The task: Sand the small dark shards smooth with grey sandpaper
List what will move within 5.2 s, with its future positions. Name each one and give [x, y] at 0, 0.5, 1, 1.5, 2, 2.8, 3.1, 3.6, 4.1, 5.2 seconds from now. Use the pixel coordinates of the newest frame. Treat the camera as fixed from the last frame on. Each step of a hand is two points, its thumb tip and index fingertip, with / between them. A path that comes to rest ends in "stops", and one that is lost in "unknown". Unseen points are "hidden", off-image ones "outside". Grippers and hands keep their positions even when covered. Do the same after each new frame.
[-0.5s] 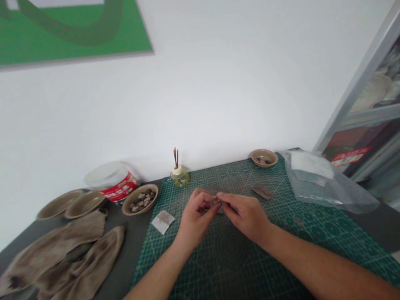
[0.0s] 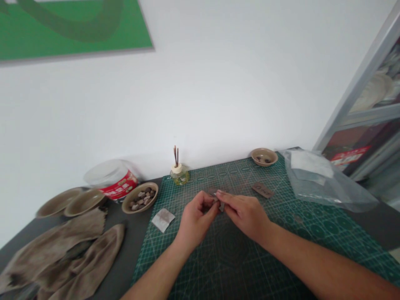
small dark shard: [216, 201] [216, 200] [215, 201] [214, 200] [198, 188] [212, 199] [218, 199] [213, 196] [211, 197] hidden
grey sandpaper square with blue-grey face: [218, 197] [218, 197] [221, 198] [224, 198] [227, 199] [229, 200] [227, 192] [222, 197] [225, 205] [214, 246]
left hand: [219, 205]/[214, 209] [218, 205]/[213, 211] [219, 205]/[213, 210] [217, 204]/[212, 209] [202, 193]/[197, 196] [216, 203]/[212, 200] [219, 205]/[220, 202] [215, 200]/[211, 202] [213, 198]/[210, 198] [217, 253]/[218, 245]
right hand: [225, 207]/[214, 197] [225, 208]/[214, 197] [225, 211]/[214, 195] [224, 211]/[214, 195] [227, 205]/[221, 198] [226, 196]/[228, 198] [226, 198]/[222, 193] [225, 192]/[216, 193] [223, 201]/[222, 188] [222, 250]/[218, 243]

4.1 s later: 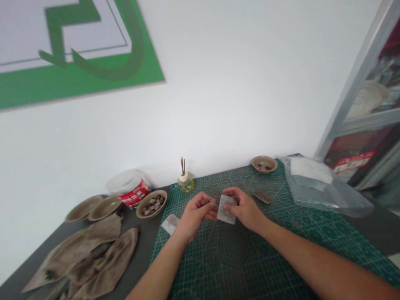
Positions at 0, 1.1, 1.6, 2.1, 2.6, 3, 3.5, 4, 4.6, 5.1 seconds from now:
grey sandpaper square with blue-grey face: [227, 209] [217, 248] [218, 246] stops
left hand: [215, 202]/[213, 203] [220, 253]/[221, 246] [214, 253]/[220, 250] [215, 257]/[221, 247] [210, 257]/[219, 245] [210, 255]/[218, 243] [214, 253]/[218, 243] stops
right hand: [225, 206]/[224, 193] [224, 250]/[220, 245] [225, 258]/[224, 256] [225, 256]/[227, 254] [224, 250]/[227, 250] [226, 246]/[229, 247] [227, 247]/[229, 248] [229, 244]/[231, 245] [226, 243]/[228, 244] [224, 244]/[227, 245]

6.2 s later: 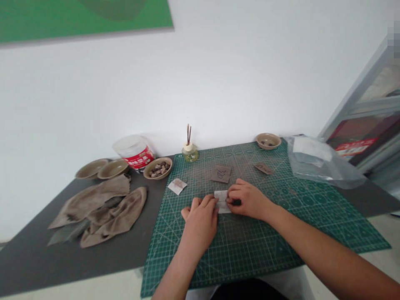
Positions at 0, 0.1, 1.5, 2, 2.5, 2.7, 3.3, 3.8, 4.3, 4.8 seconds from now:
small dark shard: hidden hidden hidden [218, 203] [202, 196] [202, 196] [202, 197] [202, 198] [203, 200] [207, 203]
grey sandpaper square with blue-grey face: [221, 202] [226, 201] [221, 201] [226, 205] [224, 202] [224, 202] [224, 203] [225, 205] [227, 201] [222, 184]
left hand: [217, 208]/[222, 202] [217, 209]/[221, 202] [217, 209]/[222, 203] [219, 209]/[221, 203] [203, 199]/[204, 197] [203, 199]/[204, 198] [203, 200]/[203, 199] [203, 201]/[204, 201] [204, 201]/[204, 202] [207, 208]/[210, 206]
right hand: [228, 204]/[232, 205] [228, 201]/[231, 203] [228, 205]/[230, 206] [223, 207]/[223, 196] [224, 212]/[224, 193] [224, 211]/[225, 193] [223, 211]/[225, 193] [225, 212]/[223, 197] [226, 205]/[236, 187] [226, 195]/[227, 177]

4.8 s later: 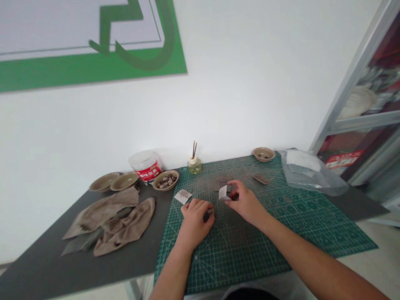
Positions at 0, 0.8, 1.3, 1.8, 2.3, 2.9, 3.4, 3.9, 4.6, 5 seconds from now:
small dark shard: [211, 210] [210, 207] [208, 206] [207, 207] [207, 207] [189, 200] [190, 200] [160, 202] [165, 202] [166, 202]
grey sandpaper square with blue-grey face: [224, 193] hidden hidden [235, 193] [242, 194] [221, 186] [207, 181] [207, 184] [207, 187] [206, 196]
left hand: [211, 214]/[214, 212] [210, 212]/[210, 211] [208, 210]/[207, 211] [208, 210]/[207, 211] [207, 211]/[208, 211] [192, 203]/[191, 205] [193, 202]/[190, 204] [162, 203]/[159, 205] [168, 202]/[166, 204] [169, 202]/[167, 204]
right hand: [228, 202]/[228, 186] [227, 210]/[228, 199] [218, 197]/[218, 183] [234, 196]/[235, 195] [243, 199]/[243, 199] [211, 185]/[209, 183] [218, 186]/[218, 175] [197, 200]/[195, 184] [210, 186]/[211, 183] [209, 194]/[207, 194]

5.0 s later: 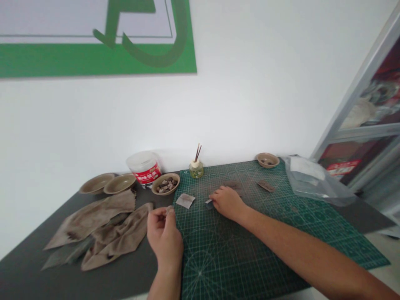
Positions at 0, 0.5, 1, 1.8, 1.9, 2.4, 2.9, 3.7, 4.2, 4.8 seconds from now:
small dark shard: [169, 209] [169, 209] [170, 208] [173, 208] [174, 208] [163, 211] [167, 210] [235, 193] [234, 192] [237, 195]
grey sandpaper square with blue-grey face: [209, 203] [208, 187] stops
pale grey sandpaper square with brown stain: [186, 200] [186, 200] [186, 200] [186, 200] [186, 200] [184, 200] [182, 201] [241, 188] [240, 192] [238, 188]
left hand: [173, 210]/[170, 212] [172, 209]/[169, 210] [173, 208]/[170, 210] [176, 209]/[174, 211] [177, 210]/[175, 211] [164, 213]/[162, 216] [170, 211]/[169, 214] [237, 197]/[234, 199] stops
right hand: [213, 201]/[211, 200] [212, 187]/[210, 179] [217, 182]/[219, 171] [239, 192]/[234, 191] [239, 196]/[231, 188] [175, 213]/[178, 200] [181, 205]/[181, 202] [240, 189]/[242, 192] [240, 190]/[236, 193] [240, 191]/[237, 192]

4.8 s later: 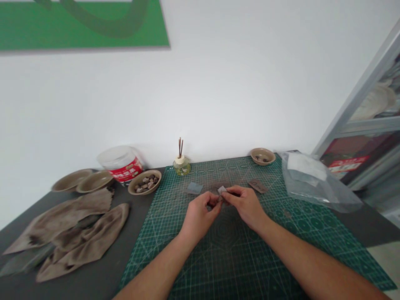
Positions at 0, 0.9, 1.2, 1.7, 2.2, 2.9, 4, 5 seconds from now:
pale grey sandpaper square with brown stain: [223, 192] [229, 188] [225, 193] [224, 194] [222, 193] [221, 192] [230, 187] [223, 196]
left hand: [220, 202]/[219, 204] [217, 198]/[215, 193] [220, 199]/[216, 194] [220, 199]/[219, 196] [217, 201]/[217, 201] [220, 203]/[219, 206] [217, 198]/[217, 192] [220, 202]/[218, 202]
right hand: [223, 195]/[220, 196] [229, 189]/[226, 191] [225, 194]/[222, 192] [225, 194]/[222, 194] [223, 196]/[220, 196] [224, 196]/[220, 195] [230, 192]/[228, 191] [226, 200]/[219, 194]

